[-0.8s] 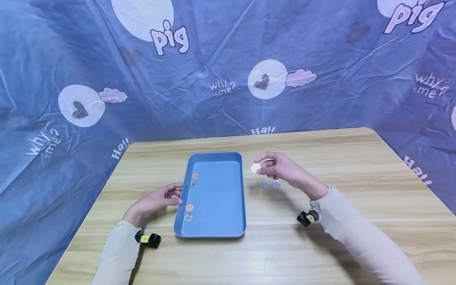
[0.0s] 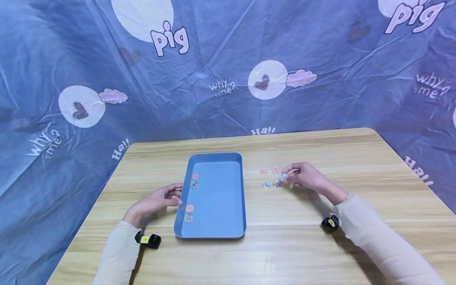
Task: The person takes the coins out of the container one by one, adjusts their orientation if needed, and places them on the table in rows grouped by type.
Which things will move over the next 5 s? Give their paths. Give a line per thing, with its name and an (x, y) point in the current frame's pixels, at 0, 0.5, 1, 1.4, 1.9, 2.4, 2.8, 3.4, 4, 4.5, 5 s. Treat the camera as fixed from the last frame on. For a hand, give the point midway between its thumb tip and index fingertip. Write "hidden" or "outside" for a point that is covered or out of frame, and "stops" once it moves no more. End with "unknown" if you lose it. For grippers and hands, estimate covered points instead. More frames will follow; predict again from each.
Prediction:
right hand: (290, 179) (292, 185) (293, 186) (293, 186) (297, 178) (293, 168) (271, 166) (226, 170) (201, 176) (189, 191) (187, 198)

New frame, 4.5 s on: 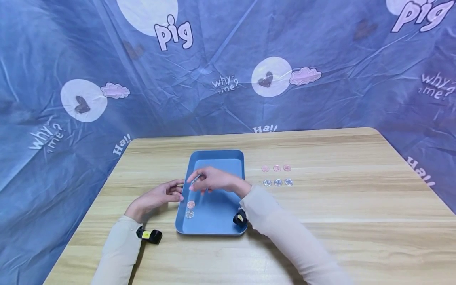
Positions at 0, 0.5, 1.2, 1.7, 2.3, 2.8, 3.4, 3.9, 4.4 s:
copper coin: (191, 204) (191, 204) (191, 204) (190, 205) (190, 204) (192, 202) (193, 199) (193, 189) (197, 182)
right hand: (191, 187) (189, 195) (193, 204) (194, 206) (195, 207) (196, 205) (194, 202) (196, 191) (200, 183)

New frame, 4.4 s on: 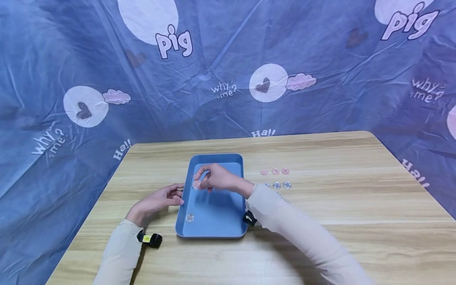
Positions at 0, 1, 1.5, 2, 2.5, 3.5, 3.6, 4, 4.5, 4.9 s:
copper coin: (197, 184) (238, 166) (271, 157) (291, 162) (295, 169) stops
right hand: (199, 186) (242, 167) (276, 158) (297, 163) (301, 170) (301, 174) (301, 173) (300, 169) (293, 159) (270, 157)

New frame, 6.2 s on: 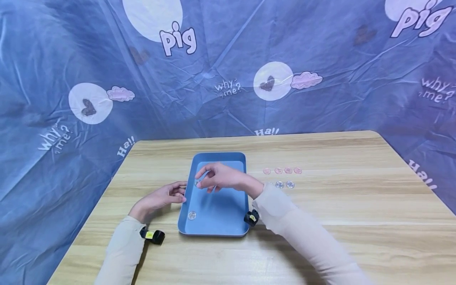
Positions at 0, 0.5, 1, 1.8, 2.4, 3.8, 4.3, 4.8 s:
right hand: (199, 184) (193, 194) (192, 209) (193, 218) (195, 219) (199, 221) stops

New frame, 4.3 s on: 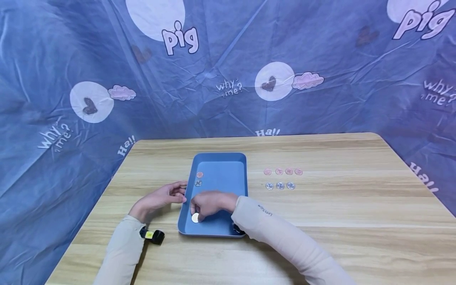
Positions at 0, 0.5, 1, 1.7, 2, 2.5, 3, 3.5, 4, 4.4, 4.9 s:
silver coin: (195, 218) (196, 216) (195, 213) (197, 198) (205, 191) (232, 180) (263, 169) (283, 174) (298, 181) (302, 184) (303, 185)
right hand: (199, 221) (200, 219) (200, 217) (203, 200) (210, 193) (238, 181) (270, 171) (291, 176) (304, 183) (308, 186) (309, 188)

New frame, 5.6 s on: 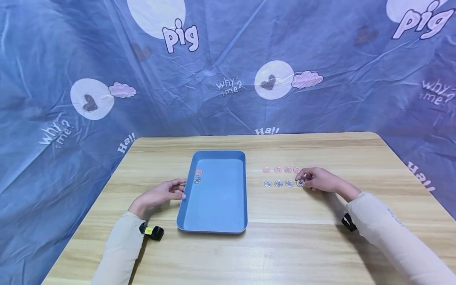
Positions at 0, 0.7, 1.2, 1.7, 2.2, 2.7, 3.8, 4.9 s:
right hand: (306, 185) (306, 173) (283, 151) (236, 137) (208, 143) (198, 158) (199, 179) (203, 183)

